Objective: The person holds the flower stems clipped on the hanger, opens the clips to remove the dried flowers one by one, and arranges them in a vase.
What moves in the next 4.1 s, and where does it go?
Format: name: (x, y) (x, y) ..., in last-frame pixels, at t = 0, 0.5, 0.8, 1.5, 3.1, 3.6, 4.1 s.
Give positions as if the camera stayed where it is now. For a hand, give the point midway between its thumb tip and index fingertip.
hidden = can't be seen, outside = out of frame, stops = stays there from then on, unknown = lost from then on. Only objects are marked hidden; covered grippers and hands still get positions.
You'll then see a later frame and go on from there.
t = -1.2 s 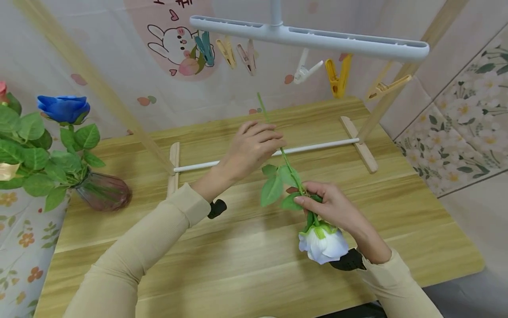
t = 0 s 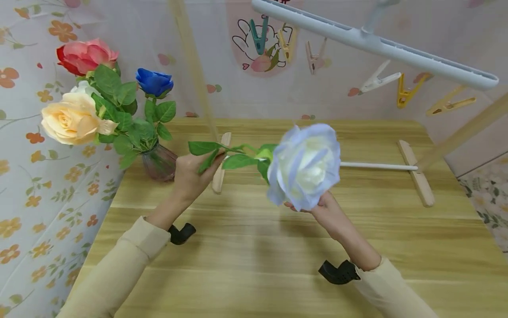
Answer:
pale blue rose: (286, 164) (60, 66) (37, 70) (26, 66) (151, 136) hidden hidden
left hand: (226, 152) (148, 123) (127, 119) (114, 115) (146, 152) unknown
right hand: (292, 194) (244, 178) (227, 172) (183, 153) unknown

